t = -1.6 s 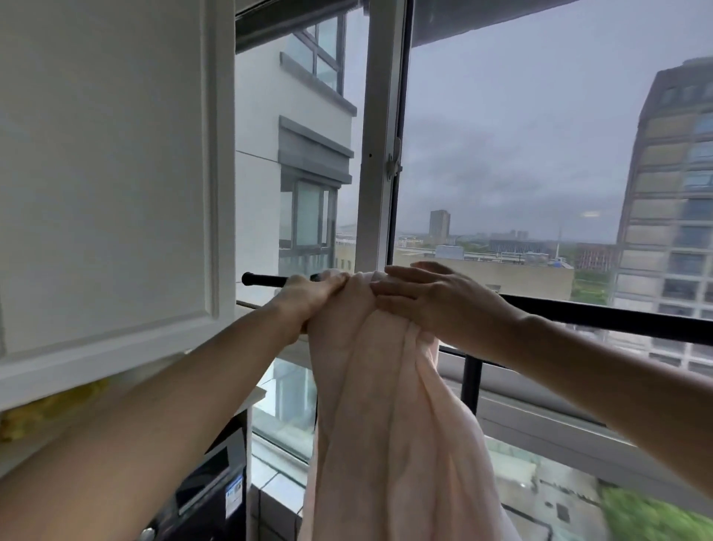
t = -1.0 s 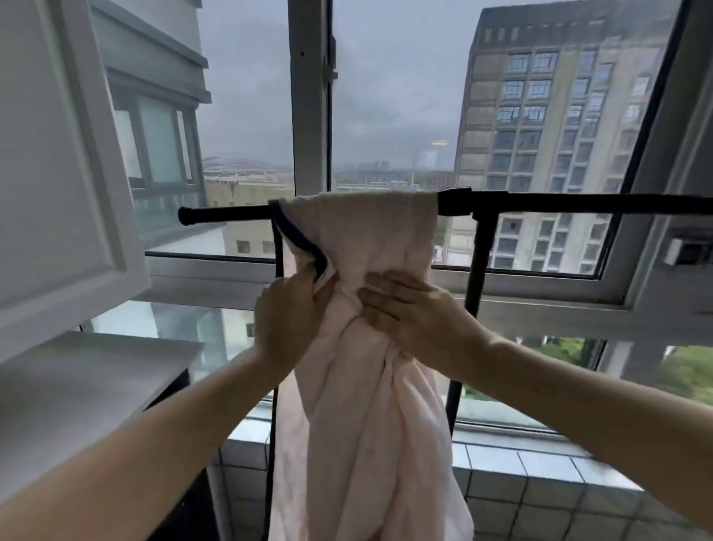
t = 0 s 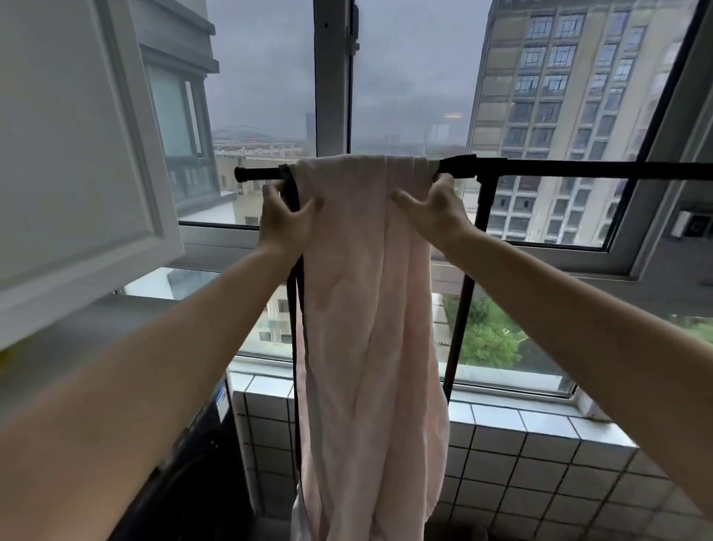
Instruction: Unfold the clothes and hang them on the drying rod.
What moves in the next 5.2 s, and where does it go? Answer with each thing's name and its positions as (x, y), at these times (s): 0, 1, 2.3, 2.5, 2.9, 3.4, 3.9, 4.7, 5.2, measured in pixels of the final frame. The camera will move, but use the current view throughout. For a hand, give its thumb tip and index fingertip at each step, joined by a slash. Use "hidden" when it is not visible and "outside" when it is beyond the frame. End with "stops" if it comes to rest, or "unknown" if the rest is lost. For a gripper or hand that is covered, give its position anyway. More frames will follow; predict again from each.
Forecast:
pink cloth with navy trim: (365, 346) (356, 365) (361, 365) (363, 355) (358, 318) (368, 263) (441, 257) (389, 250) (353, 246)
left hand: (320, 196)/(295, 185) (330, 313)/(346, 294) (333, 235)/(312, 223) (325, 213)/(299, 201) (314, 160)/(310, 151) (328, 128)/(332, 124) (398, 129)/(401, 129) (357, 122)/(356, 124) (304, 135)/(306, 139)
right hand: (393, 189)/(430, 179) (398, 339)/(406, 337) (408, 276)/(423, 278) (410, 230)/(427, 217) (411, 190)/(441, 170) (426, 149)/(415, 154) (534, 149)/(522, 153) (370, 130)/(372, 133) (321, 156)/(315, 138)

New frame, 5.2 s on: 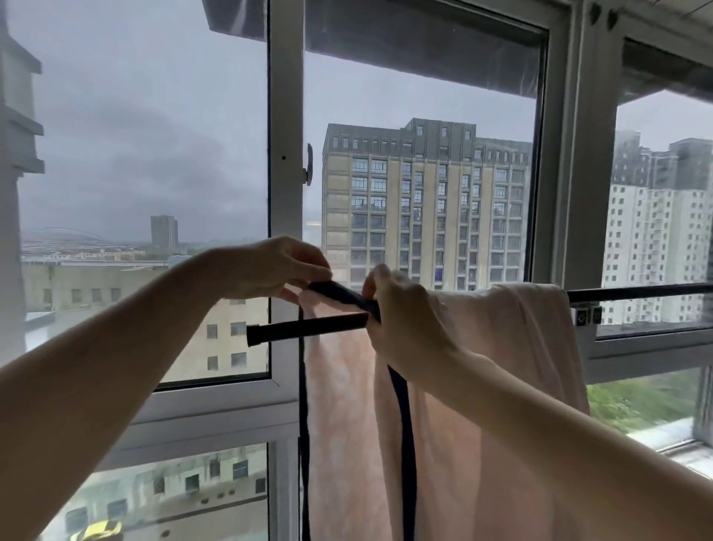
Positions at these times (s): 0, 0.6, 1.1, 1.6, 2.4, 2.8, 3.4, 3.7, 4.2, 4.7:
pink cloth with navy trim: (446, 424) (433, 433) (431, 433) (435, 438) (446, 432) (454, 457) (459, 520) (451, 510) (443, 508) (441, 508)
left hand: (328, 279)/(329, 284) (288, 315)/(303, 307) (302, 309)/(310, 284) (299, 343)/(297, 334) (332, 341)/(336, 326) (320, 401)/(319, 396) (319, 473)/(313, 455) (300, 473)/(299, 474) (299, 474)/(302, 471) (306, 492)/(311, 504)
right hand: (369, 307)/(367, 288) (303, 374)/(347, 367) (364, 319)/(358, 329) (345, 363)/(339, 340) (346, 336)/(353, 327) (325, 383)/(338, 366) (342, 472)/(343, 465) (350, 493)/(359, 531) outside outside

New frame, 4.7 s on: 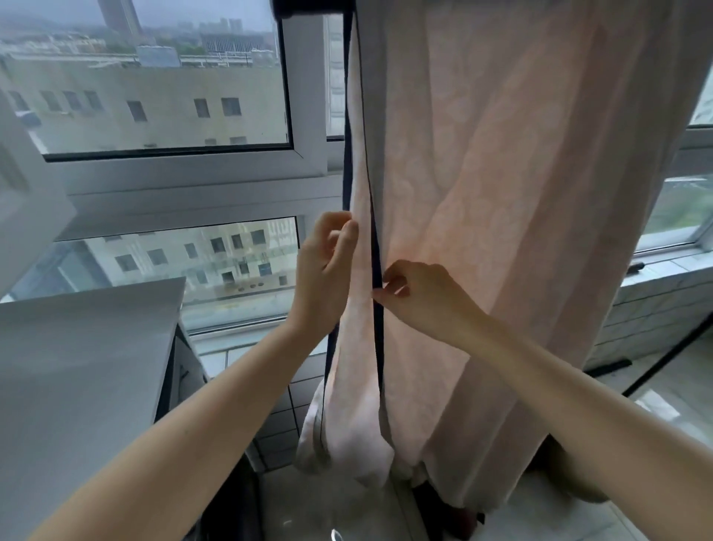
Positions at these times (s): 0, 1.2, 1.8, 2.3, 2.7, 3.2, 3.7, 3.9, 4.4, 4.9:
pink cloth with navy trim: (490, 240) (477, 245) (464, 243) (459, 249) (457, 250) (453, 268) (504, 251) (512, 233) (545, 162) (547, 146)
left hand: (355, 223)/(358, 237) (378, 324)/(369, 319) (369, 339)/(361, 355) (363, 359)/(357, 372) (357, 372)/(349, 394) (353, 340)/(339, 328) (362, 50)/(353, 64) outside outside (356, 45)/(355, 77)
right hand: (373, 286)/(382, 286) (440, 331)/(443, 349) (524, 282)/(575, 269) (522, 293)/(521, 311) (519, 327)/(515, 346) (504, 324)/(504, 343) (592, 98)/(583, 121) (577, 18)/outside outside outside

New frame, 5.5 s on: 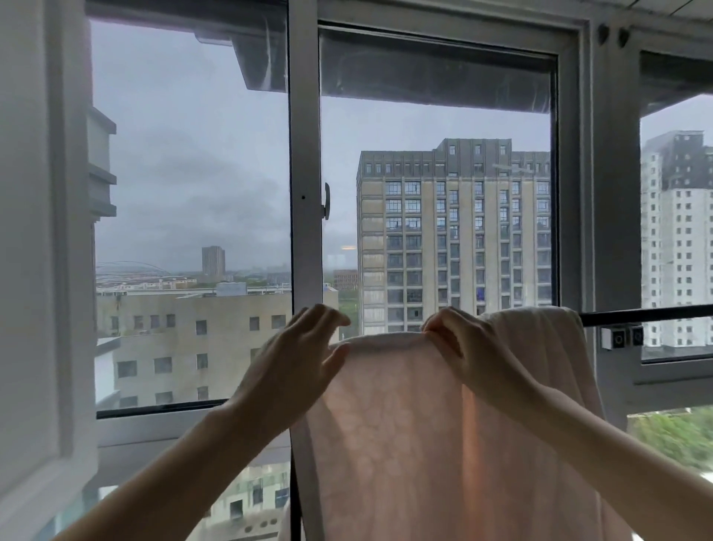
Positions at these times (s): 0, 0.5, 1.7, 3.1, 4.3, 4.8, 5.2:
pink cloth with navy trim: (451, 435) (449, 425) (465, 409) (480, 441) (466, 426) (479, 419) (478, 410)
left hand: (351, 353)/(346, 327) (362, 345)/(350, 348) (410, 335)/(407, 338) (437, 336)/(423, 327) (407, 317)/(400, 328) (507, 319)/(502, 313) (511, 318)/(500, 313)
right hand: (425, 337)/(425, 336) (454, 342)/(455, 341) (498, 305)/(493, 309) (545, 280)/(570, 290) (508, 311)/(501, 310) (534, 305)/(530, 298) (610, 305)/(624, 298)

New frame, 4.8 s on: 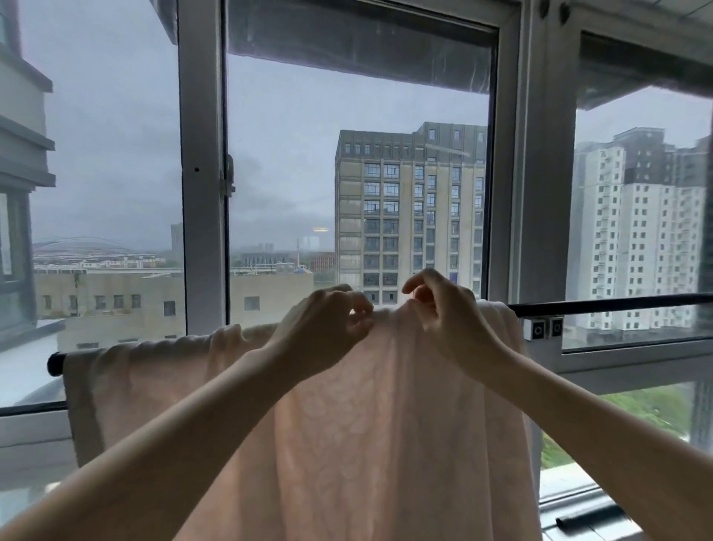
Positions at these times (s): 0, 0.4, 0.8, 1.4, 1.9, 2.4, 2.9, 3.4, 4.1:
pink cloth with navy trim: (329, 429) (340, 416) (366, 405) (362, 390) (336, 391) (331, 381) (321, 374) (313, 369) (370, 376)
left hand: (373, 316)/(373, 308) (384, 314)/(377, 308) (382, 316)/(409, 305) (388, 309)/(391, 314) (428, 292)/(382, 313) (411, 304)/(387, 312) (401, 305)/(385, 313) (395, 304)/(374, 313) (399, 304)/(383, 309)
right hand: (409, 300)/(405, 292) (499, 300)/(514, 293) (455, 314)/(463, 321) (443, 292)/(441, 290) (431, 298)/(407, 291) (424, 292)/(412, 290) (425, 295)/(421, 305) (432, 284)/(417, 275) (467, 288)/(478, 296)

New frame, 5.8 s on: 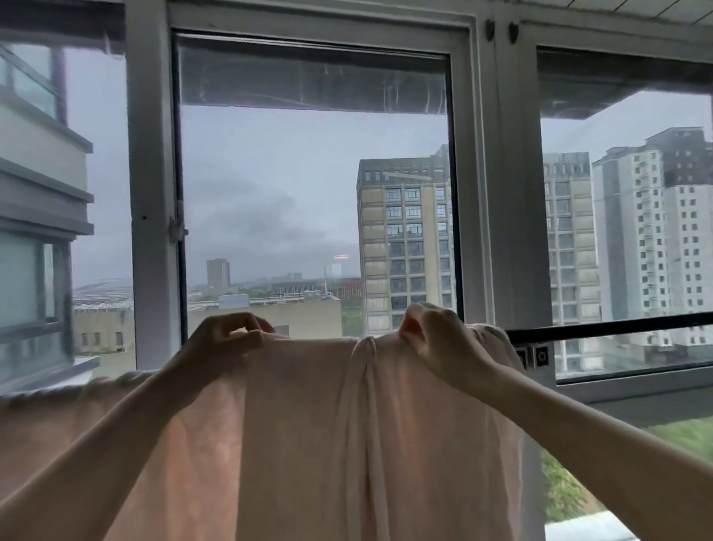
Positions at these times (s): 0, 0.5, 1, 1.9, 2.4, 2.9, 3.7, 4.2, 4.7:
pink cloth with navy trim: (295, 446) (342, 452) (347, 461) (338, 500) (334, 476) (345, 434) (386, 425) (410, 430) (431, 437)
right hand: (404, 331)/(404, 333) (507, 319)/(511, 326) (449, 340)/(439, 329) (426, 354)/(417, 352) (414, 404)/(403, 401) (444, 336)/(435, 329) (497, 350)/(465, 331) (509, 348)/(494, 335) (521, 337)/(511, 329)

